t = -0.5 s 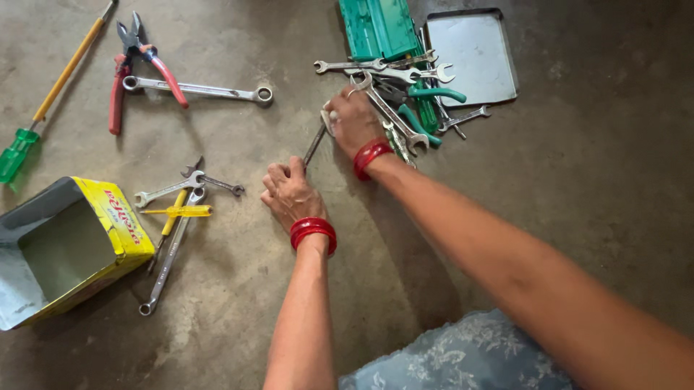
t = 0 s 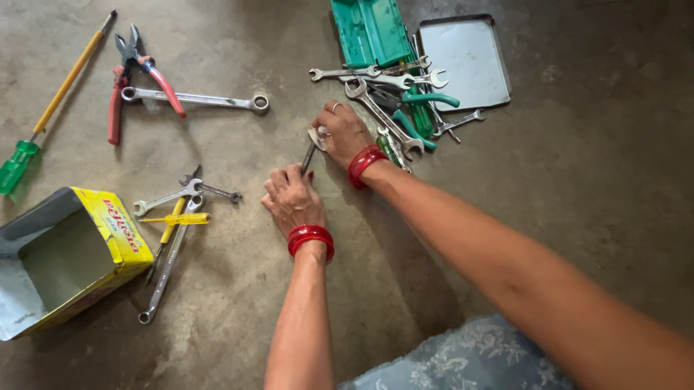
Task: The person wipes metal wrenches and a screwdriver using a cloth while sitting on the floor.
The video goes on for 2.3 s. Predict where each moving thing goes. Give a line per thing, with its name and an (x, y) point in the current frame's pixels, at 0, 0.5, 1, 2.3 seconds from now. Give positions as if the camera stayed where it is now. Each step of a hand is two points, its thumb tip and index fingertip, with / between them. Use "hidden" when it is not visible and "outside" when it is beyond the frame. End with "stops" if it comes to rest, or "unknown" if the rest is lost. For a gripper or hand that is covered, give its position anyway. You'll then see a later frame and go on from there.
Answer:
small whitish cloth: (318, 138) (312, 162) (324, 144) (330, 130)
right hand: (321, 130)/(317, 125) (319, 160)/(314, 157) (331, 142)/(326, 139) (336, 125)/(329, 120)

